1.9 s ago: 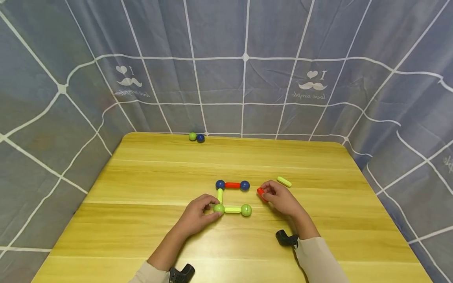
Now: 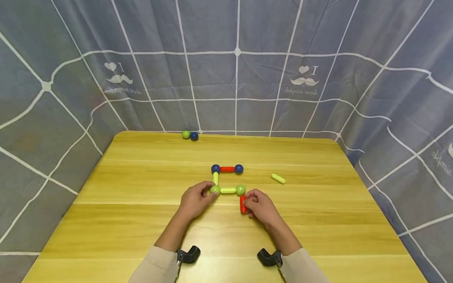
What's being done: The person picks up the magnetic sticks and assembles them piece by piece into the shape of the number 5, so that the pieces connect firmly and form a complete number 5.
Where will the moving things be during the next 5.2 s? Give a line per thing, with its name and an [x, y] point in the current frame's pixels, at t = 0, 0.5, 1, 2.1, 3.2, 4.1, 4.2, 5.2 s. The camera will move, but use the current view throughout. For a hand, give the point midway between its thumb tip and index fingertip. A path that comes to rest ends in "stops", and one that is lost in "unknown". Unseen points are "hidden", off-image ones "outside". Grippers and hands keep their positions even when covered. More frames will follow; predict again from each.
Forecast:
right hand: [241, 201] [242, 200] [242, 200] [242, 199] [243, 199] [243, 198] [243, 198] [240, 189]

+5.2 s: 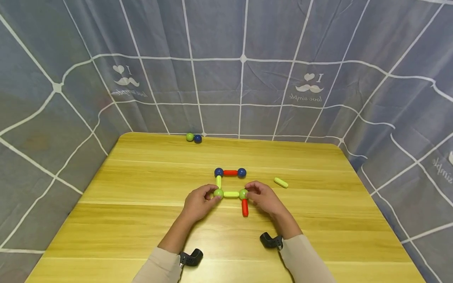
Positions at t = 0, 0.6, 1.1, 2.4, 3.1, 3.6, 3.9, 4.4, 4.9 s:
blue magnetic ball: [197, 139] [197, 139] [197, 139] [199, 140] [198, 140] [200, 143] [200, 146] [197, 149] [193, 153]
left hand: [218, 194] [217, 194] [216, 192] [202, 141] [200, 140] [200, 142] [200, 146] [196, 149] [192, 152]

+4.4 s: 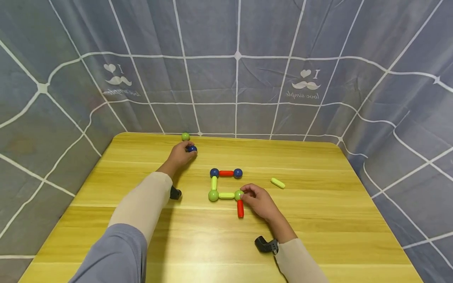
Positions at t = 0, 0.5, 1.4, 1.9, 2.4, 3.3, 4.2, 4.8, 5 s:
blue magnetic ball: [193, 149] [188, 153] [190, 173] [197, 188] [217, 204] [241, 224] stops
left hand: [192, 149] [187, 152] [189, 172] [197, 188] [216, 205] [241, 226] [240, 226] [212, 197] [211, 195]

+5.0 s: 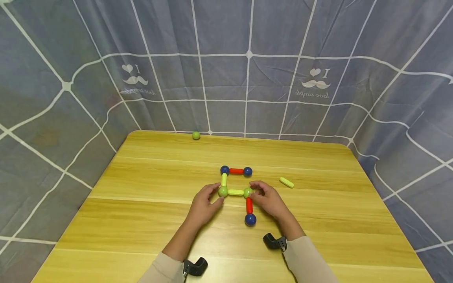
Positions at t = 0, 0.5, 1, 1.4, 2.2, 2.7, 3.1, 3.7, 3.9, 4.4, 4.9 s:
yellow-green magnetic stick: [287, 182] [287, 182] [287, 182] [287, 182] [287, 181] [286, 185] [285, 185] [283, 184] [280, 185] [273, 186] [263, 194]
right hand: [247, 191] [246, 193] [251, 189] [277, 180] [285, 183] [283, 186] [283, 186] [281, 185] [278, 184] [271, 186] [260, 195]

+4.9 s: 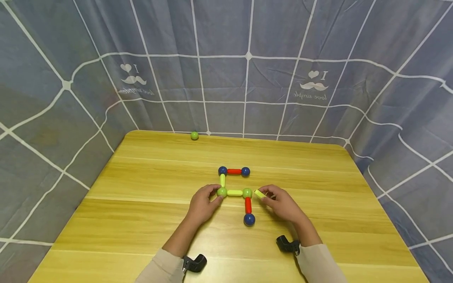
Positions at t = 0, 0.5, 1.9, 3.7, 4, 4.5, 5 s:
yellow-green magnetic stick: [261, 195] [249, 205] [239, 216] stops
right hand: [258, 196] [246, 206] [235, 217] [235, 216] [235, 216] [238, 214] [243, 218]

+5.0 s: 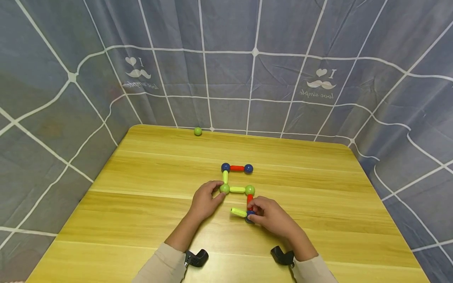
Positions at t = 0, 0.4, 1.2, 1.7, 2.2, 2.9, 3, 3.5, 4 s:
left hand: [222, 189] [222, 189] [222, 189] [215, 180] [199, 151] [193, 134] stops

